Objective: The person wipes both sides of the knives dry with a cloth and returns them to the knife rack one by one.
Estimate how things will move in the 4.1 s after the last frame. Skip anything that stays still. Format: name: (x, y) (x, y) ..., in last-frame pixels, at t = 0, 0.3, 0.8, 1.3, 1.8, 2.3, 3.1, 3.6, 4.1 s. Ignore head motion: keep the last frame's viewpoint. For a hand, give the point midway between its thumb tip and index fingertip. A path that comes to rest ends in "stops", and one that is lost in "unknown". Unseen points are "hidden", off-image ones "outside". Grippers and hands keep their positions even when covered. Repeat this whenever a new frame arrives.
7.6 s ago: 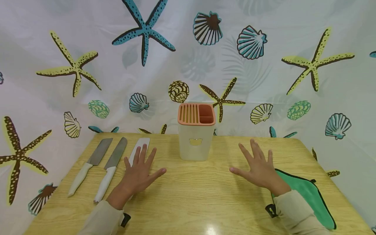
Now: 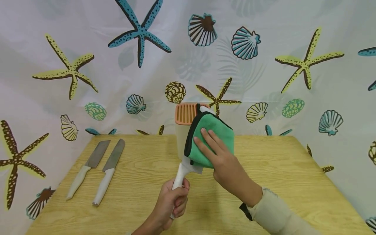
white cleaver: (189, 166) (183, 171) (200, 127) (197, 159) (191, 166) (202, 125) (198, 166) (204, 127) (203, 129)
green cloth with black trim: (210, 140) (207, 149) (204, 159) (218, 131) (208, 140) (202, 158) (213, 134) (203, 163) (199, 168)
left hand: (190, 186) (189, 185) (189, 185) (190, 194) (198, 184) (194, 188) (191, 198) (192, 195) (196, 183)
right hand: (210, 147) (208, 156) (204, 165) (217, 140) (210, 147) (204, 162) (210, 141) (201, 167) (199, 173)

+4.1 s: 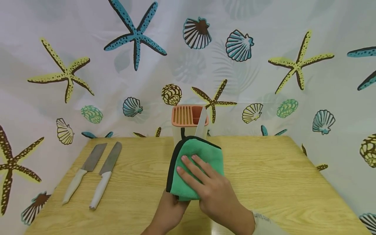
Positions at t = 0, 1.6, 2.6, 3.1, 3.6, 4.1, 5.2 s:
white cleaver: (199, 131) (197, 133) (200, 161) (197, 165) (191, 179) (180, 154) (195, 155)
green cloth with black trim: (196, 168) (192, 169) (216, 125) (213, 133) (207, 145) (206, 150) (218, 117)
left hand: (193, 184) (191, 181) (197, 192) (194, 188) (197, 185) (195, 181) (192, 179)
right hand: (195, 174) (192, 178) (218, 134) (215, 140) (208, 151) (207, 156) (220, 127)

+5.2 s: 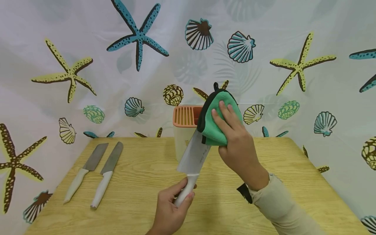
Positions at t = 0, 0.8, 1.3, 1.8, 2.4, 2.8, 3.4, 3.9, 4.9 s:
white cleaver: (196, 155) (193, 138) (193, 156) (202, 126) (187, 139) (186, 138) (189, 142) (202, 164) (202, 164)
green cloth with black trim: (219, 118) (191, 173) (212, 124) (199, 154) (193, 179) (199, 169) (200, 179) (222, 133) (218, 128)
left hand: (193, 180) (188, 182) (192, 179) (192, 179) (191, 171) (194, 173) (196, 181) (209, 189) (207, 195)
right hand: (221, 128) (193, 178) (212, 134) (199, 162) (199, 187) (197, 173) (197, 177) (219, 140) (221, 133)

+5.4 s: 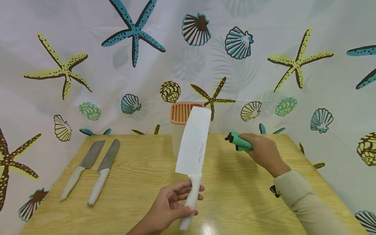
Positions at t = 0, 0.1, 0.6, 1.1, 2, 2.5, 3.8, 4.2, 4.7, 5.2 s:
white cleaver: (191, 158) (190, 155) (183, 150) (175, 146) (171, 128) (175, 124) (169, 106) (171, 98) (170, 92) (170, 92)
green cloth with black trim: (240, 141) (240, 147) (244, 173) (244, 182) stops
left hand: (198, 189) (198, 187) (193, 179) (184, 180) (173, 135) (172, 132) (172, 96) (171, 82) (173, 74) (172, 73)
right hand: (242, 140) (242, 146) (233, 178) (222, 169) (202, 126) stops

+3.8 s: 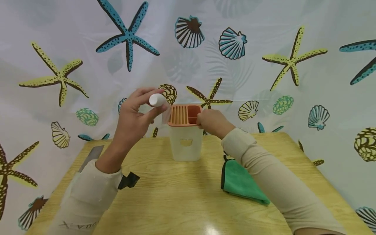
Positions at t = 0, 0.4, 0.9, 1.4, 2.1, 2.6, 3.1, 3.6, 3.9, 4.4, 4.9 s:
white cleaver: (164, 110) (166, 101) (165, 95) (165, 95) (167, 105) (168, 109) (169, 111) stops
left hand: (166, 100) (166, 85) (167, 77) (167, 77) (170, 90) (171, 94) (172, 97) (173, 100) (173, 101) (165, 106) (144, 134)

